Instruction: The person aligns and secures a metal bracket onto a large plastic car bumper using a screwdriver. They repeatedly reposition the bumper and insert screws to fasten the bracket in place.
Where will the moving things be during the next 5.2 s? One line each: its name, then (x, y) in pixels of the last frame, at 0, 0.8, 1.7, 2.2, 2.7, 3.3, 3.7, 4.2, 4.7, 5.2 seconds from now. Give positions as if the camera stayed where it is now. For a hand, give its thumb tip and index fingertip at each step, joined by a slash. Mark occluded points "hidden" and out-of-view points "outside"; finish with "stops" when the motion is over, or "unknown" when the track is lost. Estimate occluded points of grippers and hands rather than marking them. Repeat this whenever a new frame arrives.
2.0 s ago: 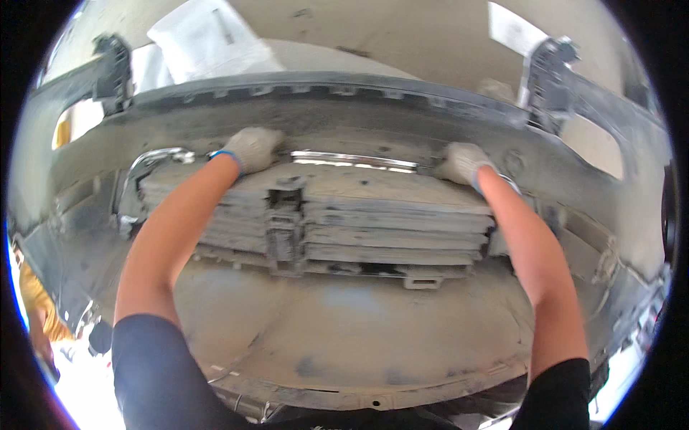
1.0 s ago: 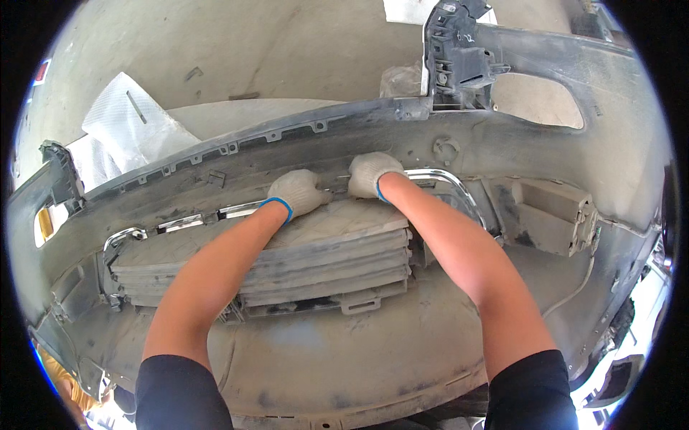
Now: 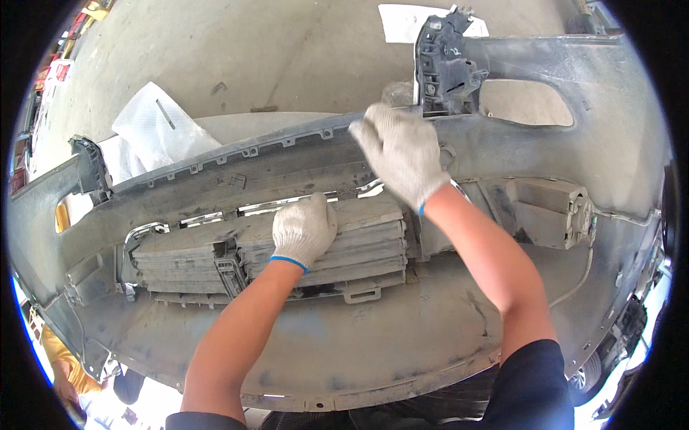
large dark plastic car bumper: (258, 253) (237, 267) (261, 272) (262, 270) (261, 263) (288, 272) (291, 258) (255, 258) (263, 234) (213, 366)
thin metal screwdriver: hidden hidden (526, 350) (546, 353) (547, 349) (571, 288) (482, 192) hidden hidden hidden
left hand: (327, 208)/(316, 214) (329, 210)/(322, 204) (348, 278)/(357, 243) (349, 276)/(359, 242) (348, 278)/(358, 244) (409, 243)/(425, 222) (461, 191)/(456, 179) (455, 190)/(447, 190) (319, 349)/(306, 326) (192, 378)/(197, 376)
right hand: (353, 135)/(373, 137) (404, 249)/(420, 240) (529, 357)/(533, 349) (537, 356)/(540, 346) (539, 354)/(544, 344) (572, 304)/(573, 294) (489, 205)/(487, 200) (471, 204)/(471, 194) (480, 198)/(481, 190) (304, 375)/(302, 369)

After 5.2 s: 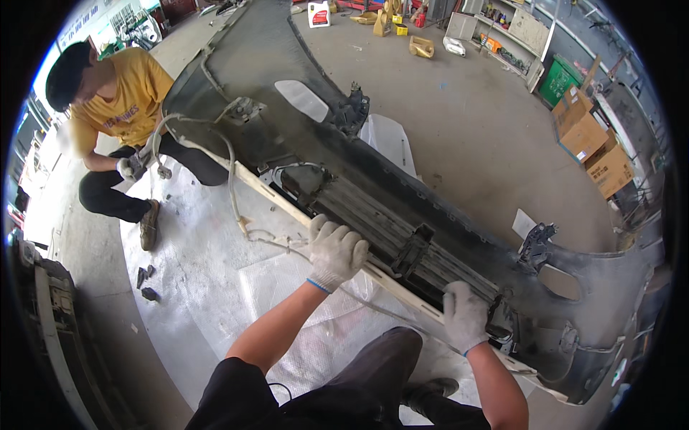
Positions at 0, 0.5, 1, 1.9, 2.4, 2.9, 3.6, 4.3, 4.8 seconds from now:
large dark plastic car bumper: (411, 245) (400, 253) (395, 241) (358, 199) (360, 186) (344, 179) (341, 179) (339, 176) (361, 182)
left hand: (361, 241)/(353, 247) (371, 249)/(362, 250) (348, 255)/(349, 231) (311, 242)/(311, 238) (299, 207)/(295, 199) (270, 193)/(270, 180) stops
right hand: (449, 296)/(454, 290) (454, 301)/(454, 299) (435, 252)/(434, 249) (324, 183)/(326, 180) (323, 187)/(326, 184) (311, 165)/(311, 167) (307, 172)/(307, 174) (303, 165)/(305, 163) (296, 212)/(299, 211)

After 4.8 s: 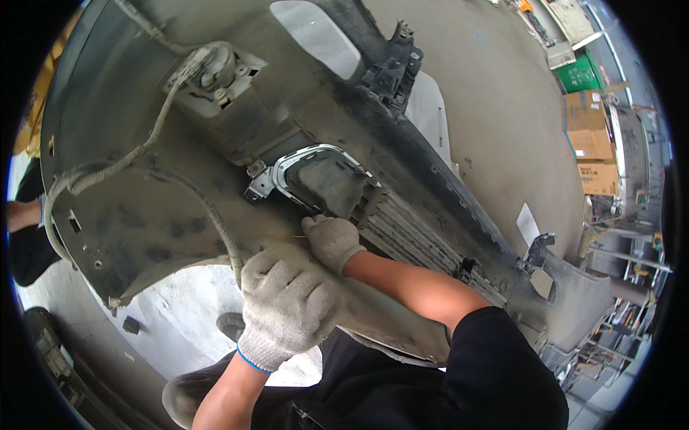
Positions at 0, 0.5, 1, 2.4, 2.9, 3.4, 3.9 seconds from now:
large dark plastic car bumper: (441, 253) (451, 268) (447, 274) (455, 269) (437, 273) (440, 256) (441, 255)
thin metal screwdriver: (301, 236) (292, 225) (299, 219) (342, 223) (335, 227) (323, 231) hidden
left hand: (331, 310)/(326, 296) (317, 304)/(317, 297) (327, 308)/(320, 305) (316, 285)/(305, 281) (303, 229)/(307, 234) (307, 220)/(311, 232) (311, 223)/(309, 231)
right hand: (312, 237)/(313, 228) (307, 221)/(309, 219) (315, 215)/(318, 213) (359, 216)/(360, 212) (344, 223)/(348, 217) (341, 224)/(341, 224) (333, 225)/(335, 227)

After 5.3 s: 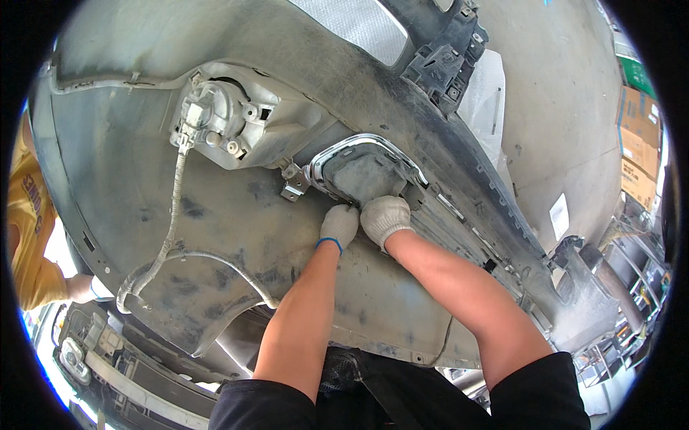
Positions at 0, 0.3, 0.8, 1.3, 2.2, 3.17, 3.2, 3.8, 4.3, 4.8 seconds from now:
large dark plastic car bumper: (468, 256) (468, 256) (469, 255) (464, 251) (469, 261) (475, 274) (472, 269) (470, 334) (481, 282) (487, 279)
left hand: (354, 207)/(352, 216) (353, 214)/(354, 221) (351, 208)/(348, 213) (357, 205)/(355, 214) (342, 195)/(348, 208) (368, 230)/(355, 230) (368, 252)/(355, 249) (358, 312)/(349, 297) (337, 266)/(337, 245) (412, 318)/(408, 281)
right hand: (372, 216)/(375, 218) (371, 217)/(374, 218) (368, 215)/(372, 217) (373, 215)/(375, 216) (366, 213)/(369, 215) (362, 203)/(364, 202) (362, 202)/(365, 199) (498, 383)/(497, 374) (336, 344)/(329, 339) (383, 349)/(381, 346)

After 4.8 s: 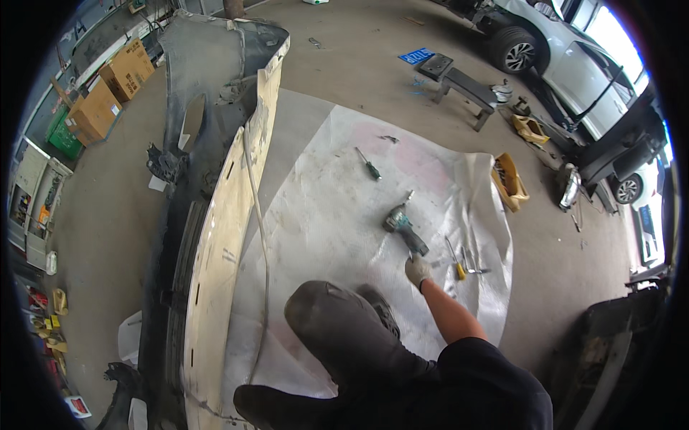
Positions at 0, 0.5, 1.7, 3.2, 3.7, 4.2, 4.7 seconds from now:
large dark plastic car bumper: (183, 290) (198, 228) (160, 340) (190, 316) stops
thin metal screwdriver: (411, 256) (383, 144) hidden (180, 371) (186, 370) (196, 368) (195, 367)
left hand: (169, 420)/(165, 419) (185, 311)/(163, 293) (199, 322)/(184, 314) (189, 394)/(194, 398) stops
right hand: (409, 258)/(411, 258) (383, 158)/(385, 149) (178, 277)/(166, 273) (181, 374)/(184, 366) (184, 370)/(189, 361) (198, 371)/(201, 363) (197, 370)/(199, 361)

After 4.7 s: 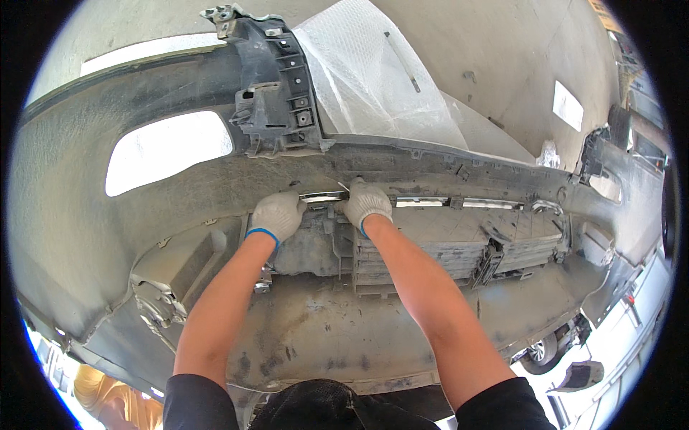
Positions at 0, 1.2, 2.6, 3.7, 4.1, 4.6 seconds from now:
left hand: (301, 205)/(291, 205) (302, 201)/(308, 197) (308, 201)/(308, 196) (304, 209)/(300, 194) (301, 208)/(296, 194) (306, 213)/(299, 202)

